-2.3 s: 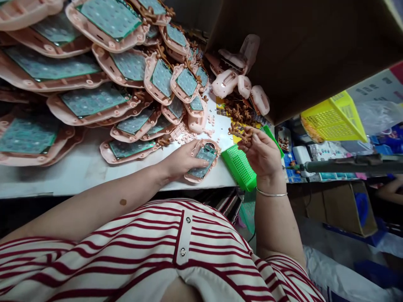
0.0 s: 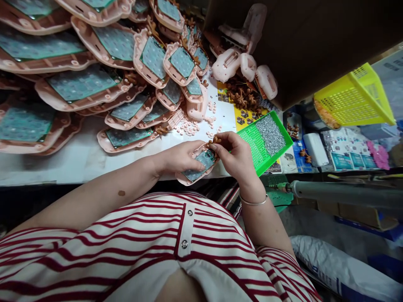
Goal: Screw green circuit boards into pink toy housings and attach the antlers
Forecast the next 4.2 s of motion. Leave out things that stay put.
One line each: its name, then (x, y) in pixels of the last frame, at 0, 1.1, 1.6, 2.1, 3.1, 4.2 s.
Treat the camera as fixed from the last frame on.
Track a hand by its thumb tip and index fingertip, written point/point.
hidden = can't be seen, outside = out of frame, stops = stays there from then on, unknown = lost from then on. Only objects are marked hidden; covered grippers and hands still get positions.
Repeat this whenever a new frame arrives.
pink toy housing with green circuit board: (198, 164) (141, 33) stops
brown toy antlers: (215, 141) (176, 39) stops
pink toy housing: (266, 81) (266, 81) (275, 77) (308, 44) (182, 127) (180, 133)
green and brown circuit board with speaker: hidden hidden hidden hidden (204, 154) (195, 181)
left hand: (207, 169)/(212, 156) (222, 123)/(221, 102) (211, 145)/(214, 145) (211, 137)/(215, 135) (184, 123)/(206, 122) (179, 118)/(199, 128)
right hand: (209, 144)/(213, 137) (256, 98)/(260, 85) (271, 87)/(278, 84) (318, 36)/(316, 42) (217, 147)/(217, 130) (205, 188)/(200, 163)

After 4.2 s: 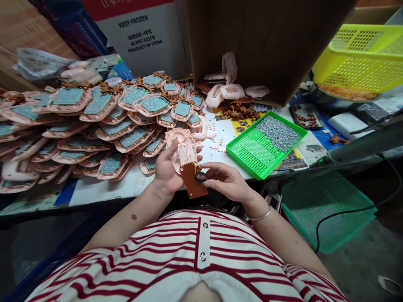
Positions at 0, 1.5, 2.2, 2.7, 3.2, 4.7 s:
pink toy housing: (182, 149) (202, 159) (202, 162) (203, 163) (203, 169) (202, 179)
green and brown circuit board with speaker: (195, 180) (200, 186) (203, 187) (211, 179) (216, 183) (220, 146)
left hand: (178, 139)/(193, 142) (201, 147)/(216, 152) (190, 139)/(213, 143) (196, 140)/(215, 144) (207, 157)/(211, 151) (218, 172)/(217, 167)
right hand: (203, 184)/(197, 166) (207, 152)/(208, 147) (212, 155)/(209, 148) (212, 155)/(211, 148) (210, 158)/(211, 147) (223, 134)/(227, 154)

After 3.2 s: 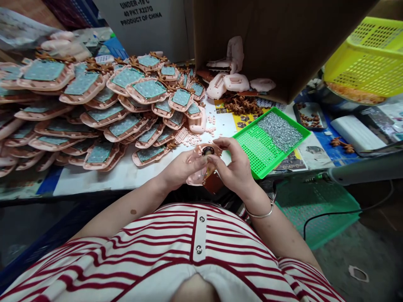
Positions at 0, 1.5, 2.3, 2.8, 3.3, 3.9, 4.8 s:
pink toy housing: (201, 166) (200, 176) (200, 174) (202, 175) (202, 176) (204, 179) (205, 181)
green and brown circuit board with speaker: (213, 181) (221, 142) (225, 152) (229, 152) (226, 147) (219, 147) (223, 150)
left hand: (206, 153)/(211, 146) (216, 170)/(215, 163) (212, 166)/(212, 159) (217, 167)/(215, 161) (217, 162)/(216, 165) (215, 163)/(211, 165) (213, 172)/(215, 165)
right hand: (209, 154)/(211, 142) (225, 129)/(227, 151) (228, 145)/(231, 137) (230, 151)/(232, 149) (224, 141)/(228, 133) (218, 146)/(219, 134) (221, 148)/(224, 137)

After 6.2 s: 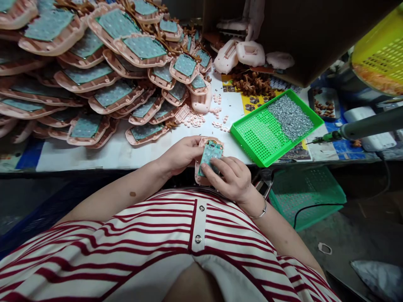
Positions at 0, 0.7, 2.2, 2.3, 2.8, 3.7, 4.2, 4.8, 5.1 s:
pink toy housing: (208, 161) (209, 160) (202, 158) (203, 158) (203, 159) (201, 166) stops
green and brown circuit board with speaker: (210, 159) (210, 159) (214, 155) (213, 154) (213, 153) (235, 139) (229, 136) (224, 143) (220, 147)
left hand: (217, 151)/(219, 146) (216, 149)/(220, 143) (211, 150)/(217, 145) (212, 150)/(216, 145) (214, 151)/(217, 146) (220, 144)/(221, 155) (220, 150)/(215, 154) (213, 152)/(216, 143) (210, 152)/(215, 142)
right hand: (200, 175)/(203, 167) (205, 172)/(202, 168) (215, 171)/(213, 158) (213, 170)/(211, 160) (211, 166)/(207, 161) (244, 127)/(241, 123) (231, 131)/(232, 125) (223, 138)/(222, 135) (220, 149)/(217, 138)

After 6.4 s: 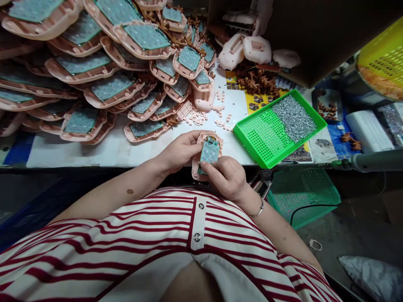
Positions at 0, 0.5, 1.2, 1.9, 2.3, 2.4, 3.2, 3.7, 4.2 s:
pink toy housing: (207, 157) (205, 157) (203, 159) (203, 159) (207, 154) (207, 153) (208, 146) stops
green and brown circuit board with speaker: (209, 154) (205, 160) (203, 162) (204, 160) (210, 154) (210, 154) (209, 146) stops
left hand: (214, 146)/(218, 139) (214, 146)/(219, 139) (212, 146)/(219, 142) (215, 145)/(219, 145) (217, 148)/(222, 135) (217, 149)/(222, 136) (221, 147)/(220, 133) stops
right hand: (204, 169)/(200, 163) (197, 174)/(202, 151) (192, 176)/(200, 151) (206, 161)/(210, 138) (202, 170)/(212, 132) (202, 171)/(212, 133) (208, 163)/(211, 126) (210, 159)/(212, 127) (210, 160)/(212, 128)

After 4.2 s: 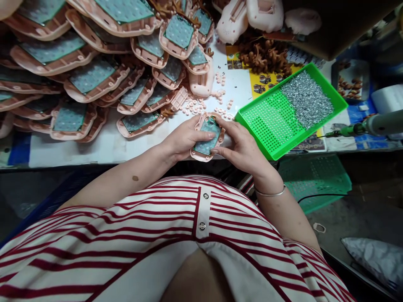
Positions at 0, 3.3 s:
pink toy housing: (207, 137) (226, 142)
green and brown circuit board with speaker: (207, 137) (226, 142)
grey electric screwdriver: (385, 123) outside
left hand: (219, 138)/(221, 120) (240, 143)/(236, 129)
right hand: (210, 153)/(212, 117) (262, 89)/(278, 54)

